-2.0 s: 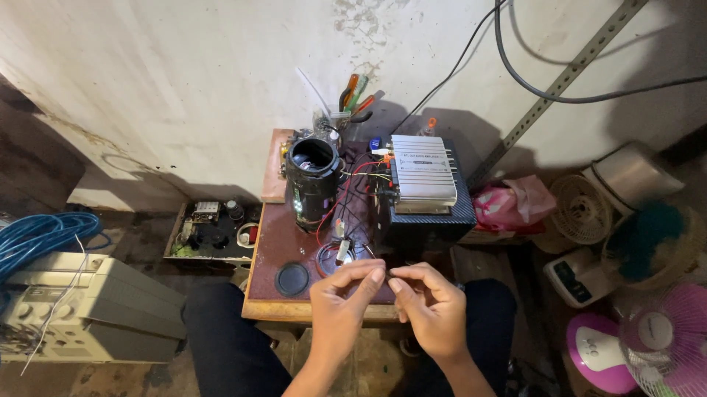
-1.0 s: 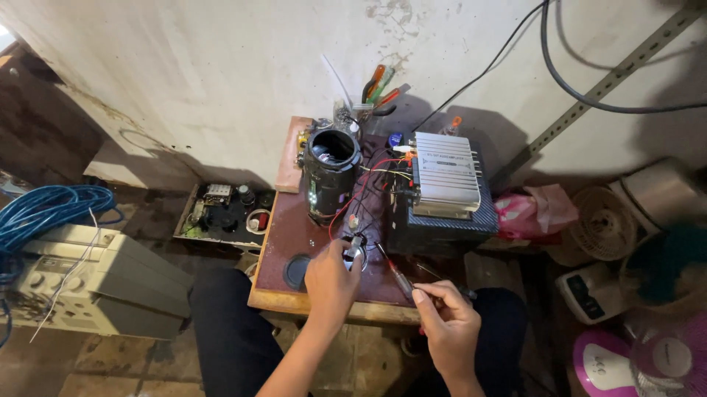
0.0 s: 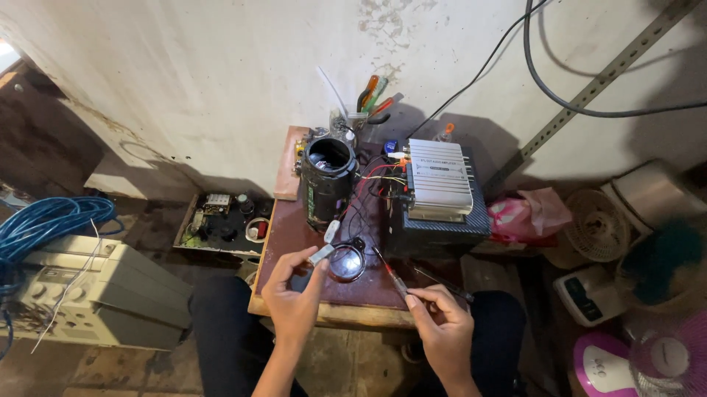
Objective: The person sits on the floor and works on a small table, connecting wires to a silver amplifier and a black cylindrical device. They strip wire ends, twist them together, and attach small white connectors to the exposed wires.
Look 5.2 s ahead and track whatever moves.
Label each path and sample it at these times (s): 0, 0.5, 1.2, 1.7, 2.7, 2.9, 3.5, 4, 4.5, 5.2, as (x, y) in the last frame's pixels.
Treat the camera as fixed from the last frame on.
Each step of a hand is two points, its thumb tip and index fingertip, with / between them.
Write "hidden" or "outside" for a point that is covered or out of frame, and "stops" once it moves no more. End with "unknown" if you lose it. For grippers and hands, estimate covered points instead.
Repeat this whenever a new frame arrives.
wired pair of grey-and-orange lever connectors: (325, 247) (358, 252) (370, 255) (382, 261) (390, 257) (391, 255) (390, 256) stops
thin black cable with red plug: (414, 307) (391, 317) (383, 303) (383, 311) (398, 306) (397, 304) (397, 301) (395, 304) (395, 303) (402, 301)
left hand: (322, 261)/(317, 249) (364, 271)/(366, 258) (382, 285)/(386, 261) (353, 253)/(365, 247) (379, 247)/(381, 253) (381, 243)/(382, 250) (378, 243)/(381, 253) (375, 246)/(381, 256) (369, 244)/(390, 248) (386, 260)/(397, 252)
right hand: (410, 299)/(406, 296) (407, 292)/(398, 291) (412, 285)/(404, 286) (420, 286)/(414, 282) (428, 276)/(422, 273) (427, 273)/(422, 270) (424, 272)/(418, 271) (416, 284)/(408, 280) (421, 282)/(413, 281) (418, 278)/(410, 274)

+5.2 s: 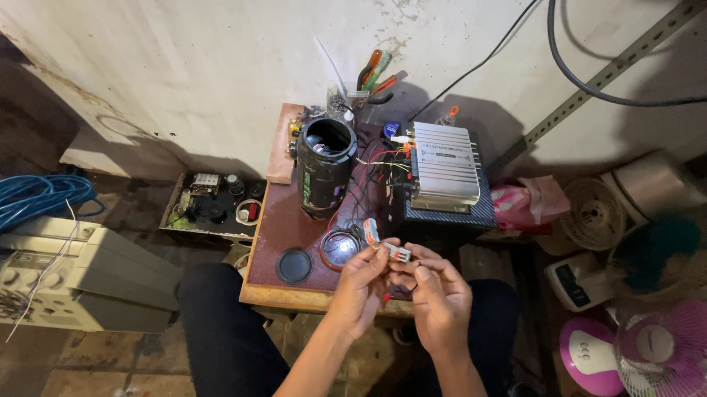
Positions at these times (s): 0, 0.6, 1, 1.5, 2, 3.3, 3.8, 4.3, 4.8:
thin black cable with red plug: (403, 296) (421, 271) (422, 273) (425, 270) (426, 274) (407, 270) (406, 269) (404, 272) (400, 294)
left hand: (387, 252)/(398, 243) (373, 249)/(384, 242) (389, 260)/(389, 247) (399, 267)/(396, 246) (386, 253)/(391, 253) (382, 251)/(390, 246) (386, 253)/(392, 247) stops
right hand: (420, 272)/(412, 267) (419, 276)/(418, 272) (419, 275)/(416, 273) (423, 273)/(422, 270) (424, 275)/(420, 273) (412, 277)/(410, 274) (410, 273)/(407, 271) (405, 270)/(403, 263) (401, 269)/(399, 244)

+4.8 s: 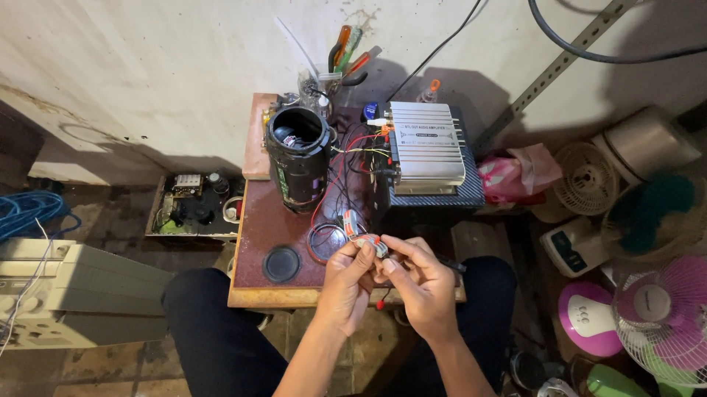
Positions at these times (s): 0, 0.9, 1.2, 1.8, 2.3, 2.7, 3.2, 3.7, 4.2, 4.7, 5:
wired pair of grey-and-orange lever connectors: (366, 237) (366, 240) (365, 239) (361, 238) (362, 236) (362, 235) (365, 235) (356, 227) (352, 223) (360, 227) (365, 233)
left hand: (372, 243)/(376, 243) (370, 243)/(373, 249) (368, 240)/(371, 250) (367, 239)/(370, 248) (363, 236)/(362, 244) (365, 238)/(370, 233) (352, 242)/(360, 270) (370, 246)/(372, 244) (368, 244)/(369, 246) (366, 245)/(371, 247) (353, 249)/(363, 259)
right hand: (386, 263)/(383, 237) (382, 262)/(376, 236) (379, 259)/(376, 235) (378, 258)/(374, 239) (384, 257)/(384, 229) (384, 254)/(381, 242) (387, 249)/(385, 242) (382, 251)/(379, 242) (379, 251)/(378, 248) (385, 247)/(381, 244) (385, 243)/(382, 239)

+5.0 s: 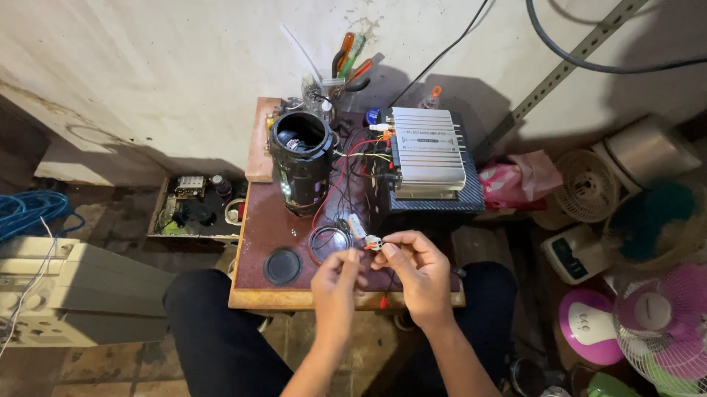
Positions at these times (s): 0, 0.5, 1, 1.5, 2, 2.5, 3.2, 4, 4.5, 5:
left hand: (355, 253)/(364, 262) (357, 242)/(369, 246) (355, 229)/(364, 241) (361, 225)/(370, 244) (364, 222)/(370, 246) (364, 220)/(371, 241) (373, 220)/(372, 240) (373, 221)/(375, 243) (379, 225)/(377, 245) (373, 223)/(371, 244)
right hand: (387, 247)/(383, 242) (385, 248)/(382, 242) (383, 246)/(379, 243) (389, 245)/(384, 246) (385, 246)/(382, 252) (393, 246)/(389, 244) (390, 245)/(388, 245) (388, 248)/(389, 253) (390, 250)/(391, 255) (388, 256)/(391, 242)

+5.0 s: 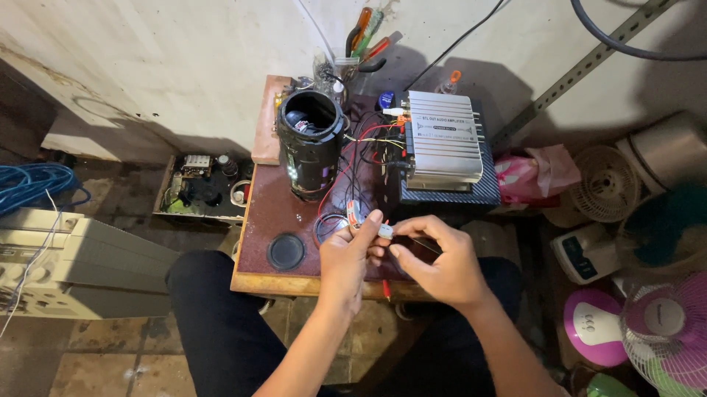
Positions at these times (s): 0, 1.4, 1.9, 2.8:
thin black cable with red plug: (389, 265) (394, 247) stops
right hand: (395, 247)/(399, 233) (398, 232)/(393, 232) (395, 236)/(390, 232) (391, 243)/(384, 222)

